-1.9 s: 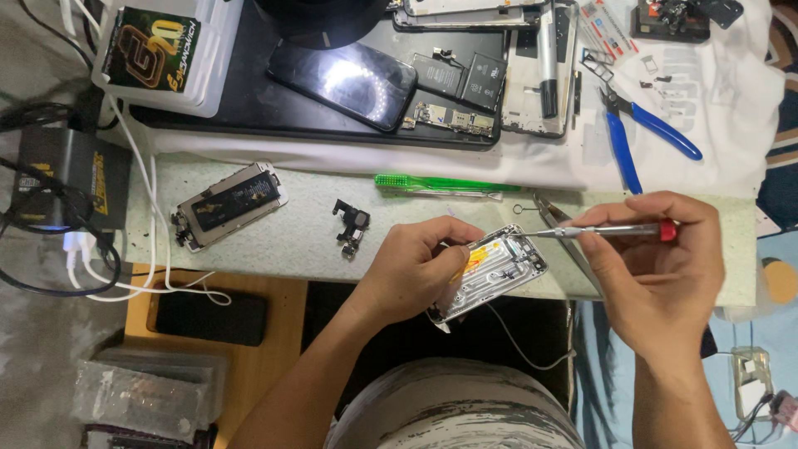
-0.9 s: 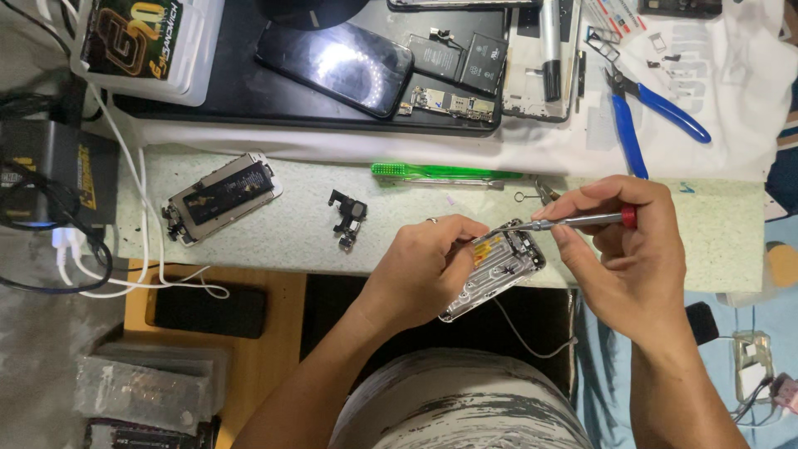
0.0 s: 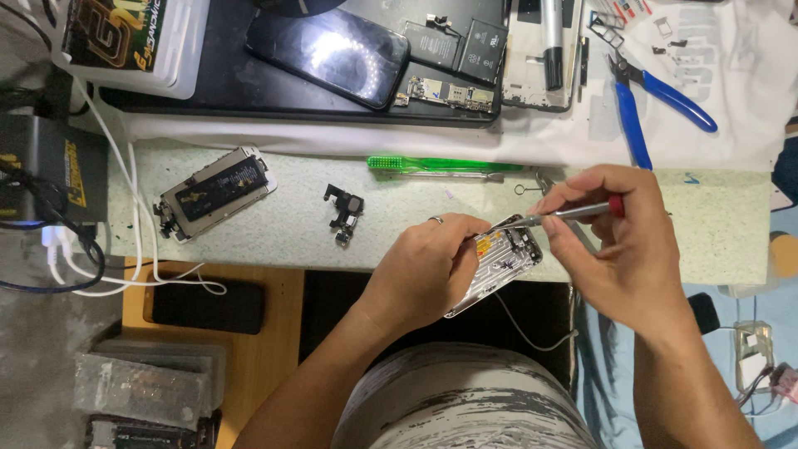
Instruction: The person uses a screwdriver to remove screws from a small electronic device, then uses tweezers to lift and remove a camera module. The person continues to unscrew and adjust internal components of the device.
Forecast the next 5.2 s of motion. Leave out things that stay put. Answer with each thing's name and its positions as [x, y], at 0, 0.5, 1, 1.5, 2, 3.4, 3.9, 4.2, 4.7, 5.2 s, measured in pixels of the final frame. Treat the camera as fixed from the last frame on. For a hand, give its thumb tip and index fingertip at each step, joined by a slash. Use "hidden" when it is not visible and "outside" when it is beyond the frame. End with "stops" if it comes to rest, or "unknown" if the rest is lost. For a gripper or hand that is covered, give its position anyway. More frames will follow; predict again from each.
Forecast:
silver phone housing with yellow tape: [489, 266] [490, 266] [492, 263] [492, 250] [489, 239] [486, 237] [481, 245] stops
red-capped precision screwdriver: [557, 216] [552, 200] [577, 198] [557, 243] [522, 221] [558, 202] [546, 207] [545, 208] [541, 211] [551, 206]
left hand: [473, 247]/[483, 231] [473, 249]/[486, 229] [474, 249]/[482, 232] [472, 241]/[481, 205] [476, 244]/[480, 201] [465, 250]/[476, 208] [472, 237]/[470, 217] [479, 212]/[488, 190] [481, 202]/[484, 194] [477, 221]/[477, 201]
right hand: [549, 222]/[579, 183] [553, 200]/[577, 161] [572, 196]/[607, 165] [531, 245]/[537, 228] [493, 218]/[502, 209] [527, 198]/[521, 200] [514, 202]/[509, 208] [511, 205]/[506, 208] [511, 201]/[506, 200] [528, 204]/[517, 197]

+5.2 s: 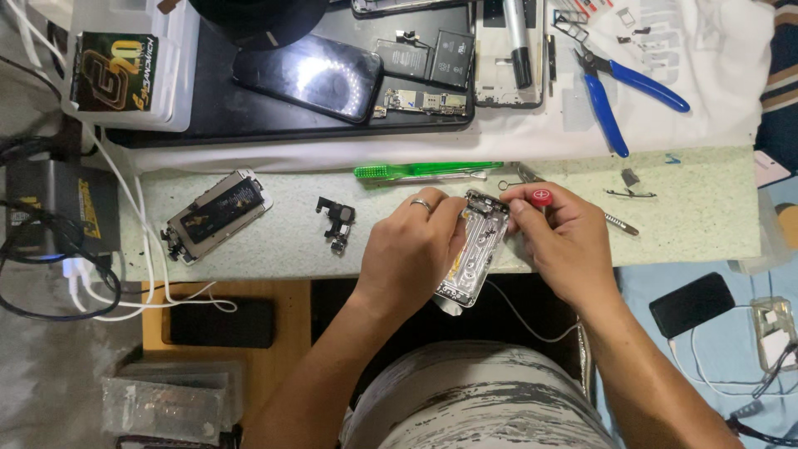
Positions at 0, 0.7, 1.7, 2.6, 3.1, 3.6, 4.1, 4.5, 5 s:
red-capped precision screwdriver: [539, 205] [519, 229] [588, 207] [521, 193] [508, 205] [501, 201] [509, 197] [497, 202] [513, 202]
right hand: [516, 204]/[505, 199] [499, 221]/[505, 217] [562, 214]/[555, 198] [504, 205]/[519, 167] [502, 217]/[512, 203] [489, 218]/[501, 194] [496, 210]/[494, 185] [501, 218]/[485, 187] [508, 217]/[494, 188]

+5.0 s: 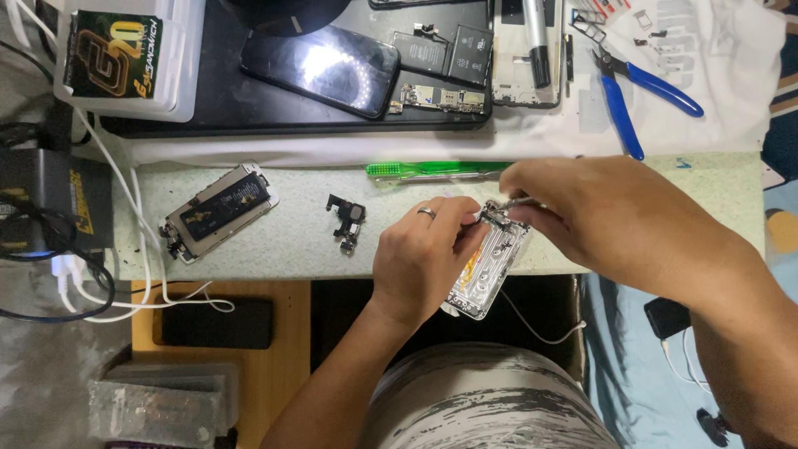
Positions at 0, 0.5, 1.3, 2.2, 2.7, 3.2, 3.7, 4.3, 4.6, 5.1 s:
red-capped precision screwdriver: [527, 201] [597, 223] [562, 247] [573, 242] [544, 223] [683, 77] [702, 116] [531, 240] [532, 240] [513, 220]
right hand: [522, 216]/[508, 187] [593, 233]/[595, 219] [555, 268]/[544, 213] [548, 236]/[557, 217] [531, 224]/[538, 212] [633, 87]/[648, 80] [660, 111]/[672, 99] [504, 245]/[517, 216] [504, 244]/[514, 218] [492, 222]/[501, 210]

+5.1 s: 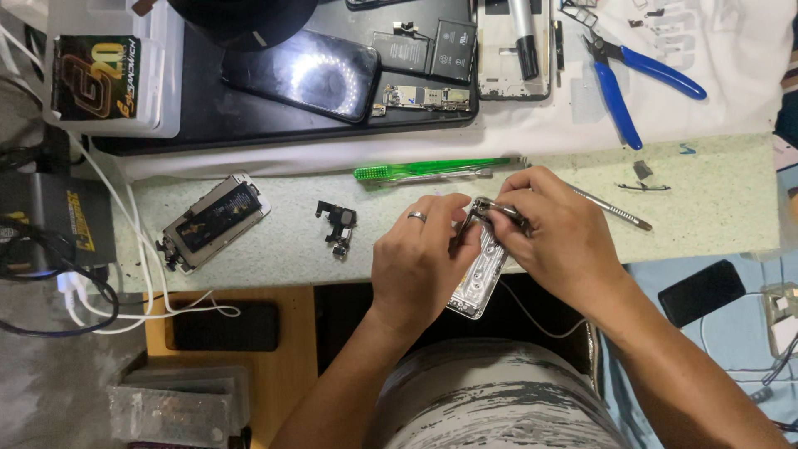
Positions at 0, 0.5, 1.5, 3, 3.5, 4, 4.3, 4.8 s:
red-capped precision screwdriver: [514, 216] [520, 205] [536, 190] [584, 221] [572, 213] [544, 204] [529, 205] [542, 206]
left hand: [475, 226]/[463, 201] [474, 225]/[464, 201] [475, 227]/[468, 207] [478, 235]/[492, 224] stops
right hand: [492, 218]/[501, 205] [500, 207]/[503, 196] [509, 194]/[510, 193] [570, 226]/[601, 198] [555, 219]/[580, 191] [534, 218]/[552, 196] [524, 218]/[551, 202] [533, 219]/[540, 198]

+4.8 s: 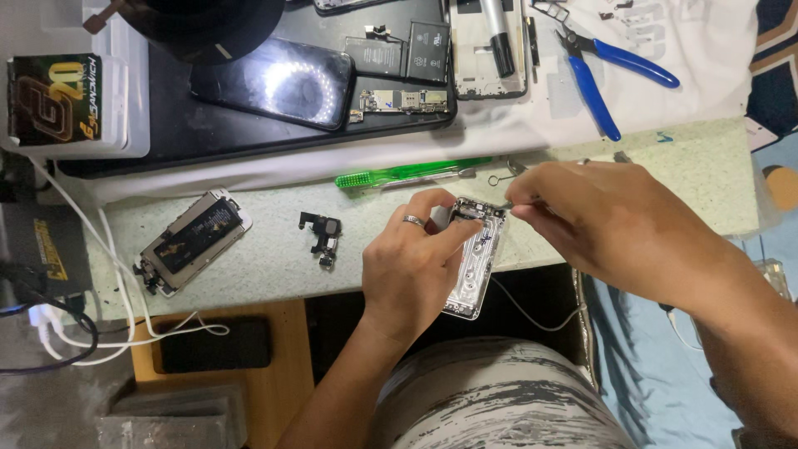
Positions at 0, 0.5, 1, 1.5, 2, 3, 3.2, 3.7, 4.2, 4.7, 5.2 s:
red-capped precision screwdriver: [526, 205] [542, 208] [529, 209] hidden hidden [533, 203] [538, 203] [583, 214] [578, 214] [658, 229] [632, 235]
left hand: [461, 234]/[479, 223] [460, 236]/[479, 224] [462, 234]/[479, 223] [460, 233]/[478, 223] [459, 233]/[479, 223] [459, 233]/[478, 223] [459, 233]/[476, 224] [454, 231]/[469, 215] [492, 237]/[487, 210] [606, 79]/[591, 78] [548, 99]/[538, 100]
right hand: [519, 218]/[524, 197] [524, 220]/[534, 200] [517, 223]/[530, 192] [522, 224]/[519, 206] [526, 227]/[510, 203] [521, 219]/[526, 183] [519, 221]/[530, 180] [571, 217]/[609, 201] [574, 214]/[609, 202] [645, 223]/[689, 223] [625, 233]/[667, 233]

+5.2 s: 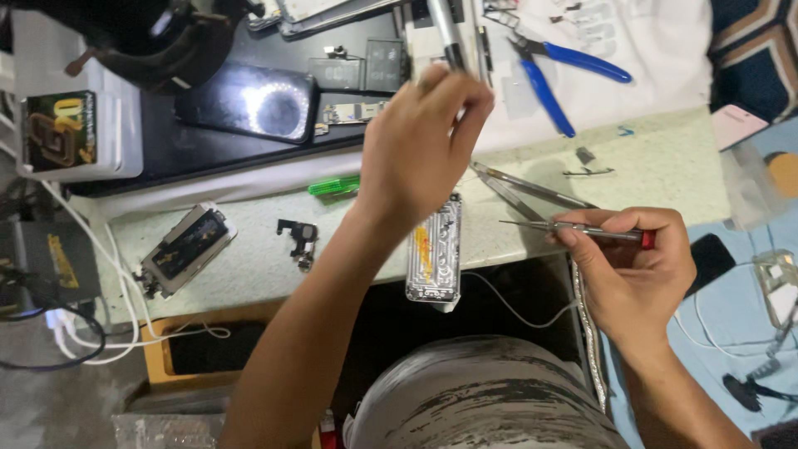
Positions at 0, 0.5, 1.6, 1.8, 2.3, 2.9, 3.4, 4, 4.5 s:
red-capped precision screwdriver: [581, 229] [514, 221] [501, 214] [497, 212] [495, 212] [479, 200] [465, 190] [549, 193] [521, 179]
left hand: [483, 107]/[476, 108] [432, 227]/[423, 211] [431, 227]/[420, 211] [432, 227]/[420, 213] [432, 227]/[420, 213] [432, 227]/[421, 210] [432, 224]/[421, 208] [429, 225]/[417, 212] [430, 227]/[417, 216]
right hand: [575, 228]/[612, 226] [507, 225]/[529, 212] [492, 215]/[514, 204] [488, 214]/[509, 200] [483, 213]/[501, 198] [433, 192]/[465, 184] [432, 207]/[452, 189] [551, 199]/[559, 191] [536, 189]/[530, 178]

